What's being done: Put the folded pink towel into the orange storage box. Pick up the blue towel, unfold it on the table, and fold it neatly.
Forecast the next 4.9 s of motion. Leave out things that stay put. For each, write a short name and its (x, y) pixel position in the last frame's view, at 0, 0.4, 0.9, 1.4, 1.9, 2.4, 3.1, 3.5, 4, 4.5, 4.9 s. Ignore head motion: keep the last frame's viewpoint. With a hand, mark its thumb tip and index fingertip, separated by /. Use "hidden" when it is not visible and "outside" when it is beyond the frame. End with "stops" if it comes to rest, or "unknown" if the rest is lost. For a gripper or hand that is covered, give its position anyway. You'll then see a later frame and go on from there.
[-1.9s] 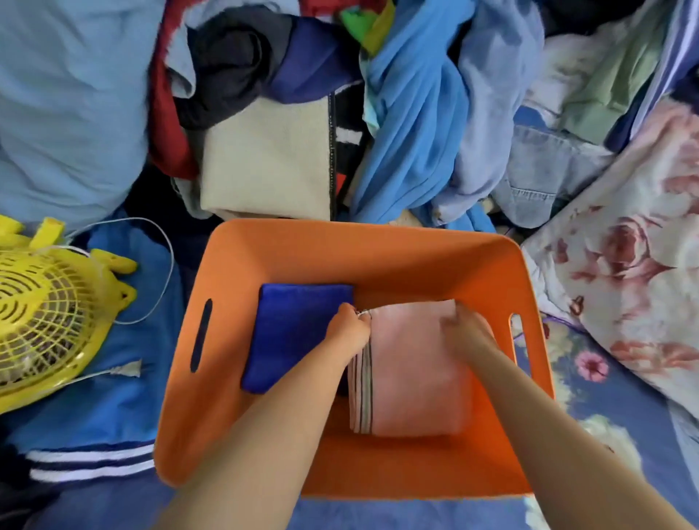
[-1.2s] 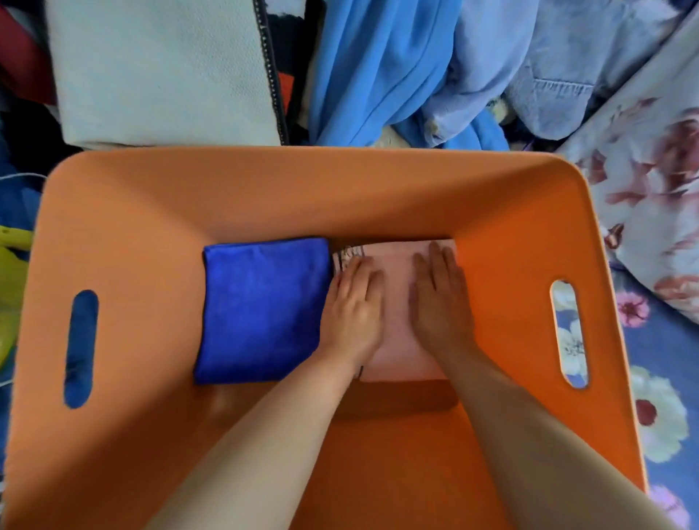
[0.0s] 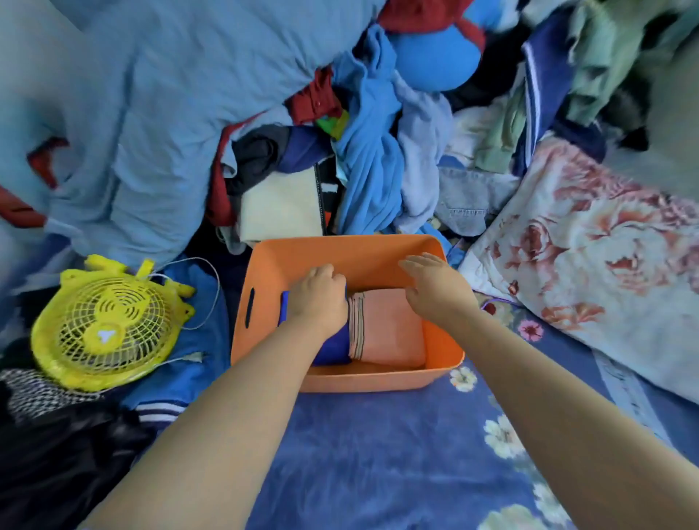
left hand: (338, 289)/(335, 282) (406, 342)/(411, 307) unknown
right hand: (411, 283)/(397, 255) (605, 365)/(571, 291) unknown

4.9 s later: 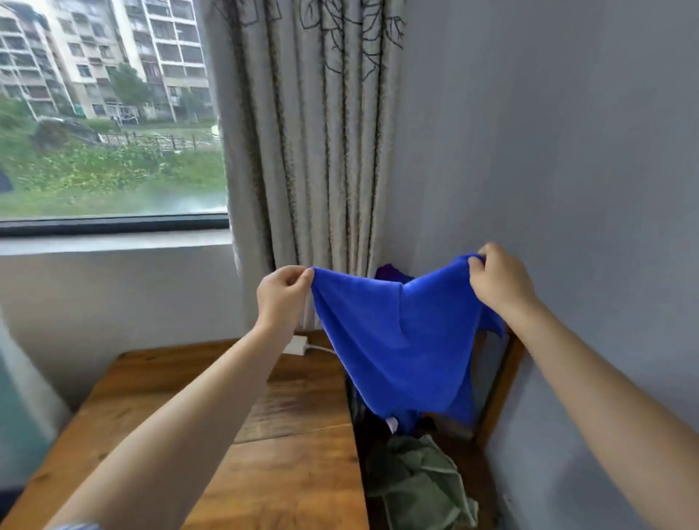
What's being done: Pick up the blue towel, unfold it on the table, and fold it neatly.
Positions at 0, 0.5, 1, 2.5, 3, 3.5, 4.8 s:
blue towel: (401, 341) (222, 481) outside (157, 433) (149, 338) (186, 478) outside
left hand: (307, 269)/(313, 272) outside/(9, 439) outside (27, 331)/(34, 331) outside outside (103, 464)/(107, 460)
right hand: (475, 255)/(478, 261) (270, 375)/(275, 388) (209, 420)/(207, 414) (163, 297)/(164, 294) (177, 309)/(182, 297) (202, 523)/outside (231, 437)/(230, 438)

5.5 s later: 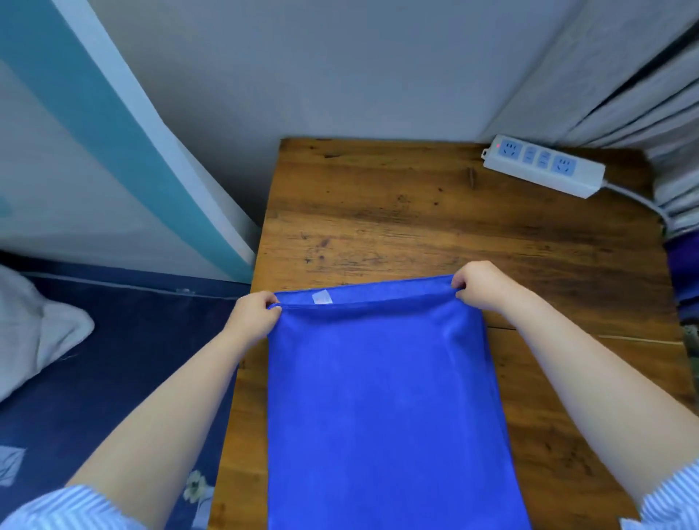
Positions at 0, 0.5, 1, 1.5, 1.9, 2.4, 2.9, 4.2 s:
blue towel: (384, 410) (385, 391) (383, 385) (384, 386) (385, 391) (383, 403) (385, 436) (422, 322)
left hand: (272, 306)/(278, 311) (284, 320)/(284, 317) (279, 288)/(279, 291) (286, 296)/(287, 299) (289, 289)/(290, 291) (274, 295)/(266, 296) (261, 351)/(249, 348) (104, 209)/(62, 196)
right hand: (463, 290)/(454, 298) (469, 301)/(466, 305) (452, 268)/(444, 272) (456, 279)/(455, 280) (460, 282)/(458, 283) (478, 292)/(487, 290) (524, 346)/(532, 360) outside

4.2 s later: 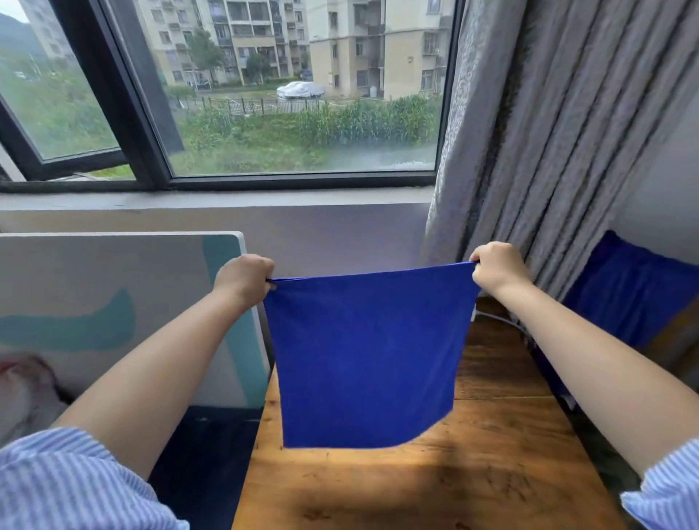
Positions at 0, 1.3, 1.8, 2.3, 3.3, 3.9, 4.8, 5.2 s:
blue towel: (369, 355) (373, 413) (370, 442) (369, 443) (369, 443) (369, 443) (369, 443) (364, 442)
left hand: (269, 280)/(258, 278) (289, 463)/(297, 464) outside/(284, 525) (294, 481)/(303, 478) (348, 384)/(347, 369) (336, 381)/(329, 362) outside outside/(349, 525)
right hand: (485, 264)/(472, 261) (483, 480)/(477, 477) outside/(457, 524) (428, 477)/(432, 481) (373, 380)/(372, 362) (427, 377)/(434, 358) outside/(418, 513) outside

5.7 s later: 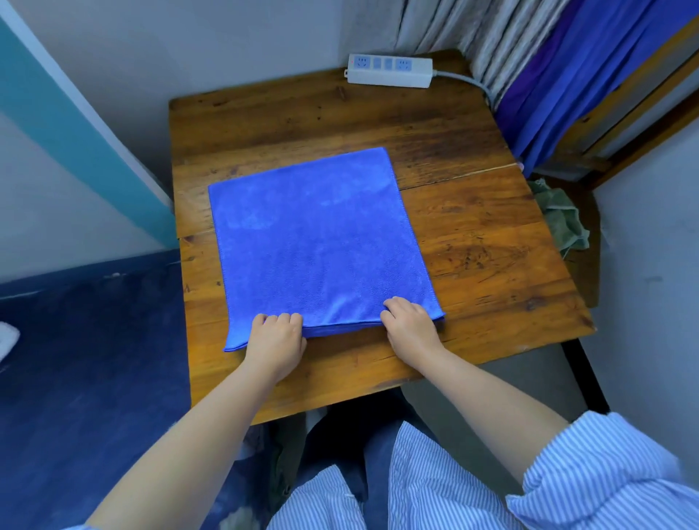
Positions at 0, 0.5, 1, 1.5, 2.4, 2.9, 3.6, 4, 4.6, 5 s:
blue towel: (317, 247) (322, 265) (341, 308) (336, 297) (337, 287) (337, 284) (340, 299) stops
left hand: (299, 325)/(293, 325) (310, 345)/(296, 326) (290, 319)/(282, 316) (237, 253)/(239, 262) (236, 280)/(215, 272) (225, 318)/(227, 316) (312, 310)/(291, 287) (329, 331)/(303, 299) (320, 287)/(308, 257) (351, 271)/(344, 245)
right hand: (399, 333)/(394, 329) (400, 309)/(407, 322) (399, 285)/(408, 292) (397, 224)/(387, 232) (409, 249)/(423, 222) (445, 275)/(440, 269) (350, 306)/(356, 272) (373, 338)/(382, 311) (375, 265)/(385, 237) (440, 309)/(461, 293)

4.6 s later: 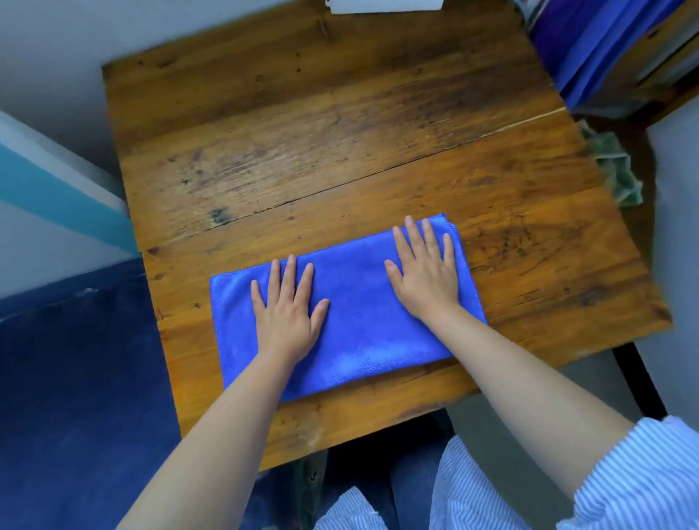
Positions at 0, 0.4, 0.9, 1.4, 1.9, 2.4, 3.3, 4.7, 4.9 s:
blue towel: (347, 307) (347, 307) (365, 320) (437, 320) (503, 241) (487, 286) (472, 287) (449, 309) (399, 284)
left hand: (322, 296)/(302, 259) (358, 274)/(346, 240) (430, 237)/(477, 227) (466, 196)/(476, 184) (475, 114)/(479, 102) (405, 309)/(425, 296) (467, 337)/(476, 313) (421, 260)/(416, 243) (348, 271)/(349, 256)
right hand: (388, 262)/(397, 225) (474, 313)/(499, 288) (467, 320)/(481, 299) (568, 247)/(552, 234) (645, 123)/(621, 111) (582, 335)/(568, 326) (558, 367)/(530, 357) (513, 269)/(520, 256) (455, 233)/(445, 221)

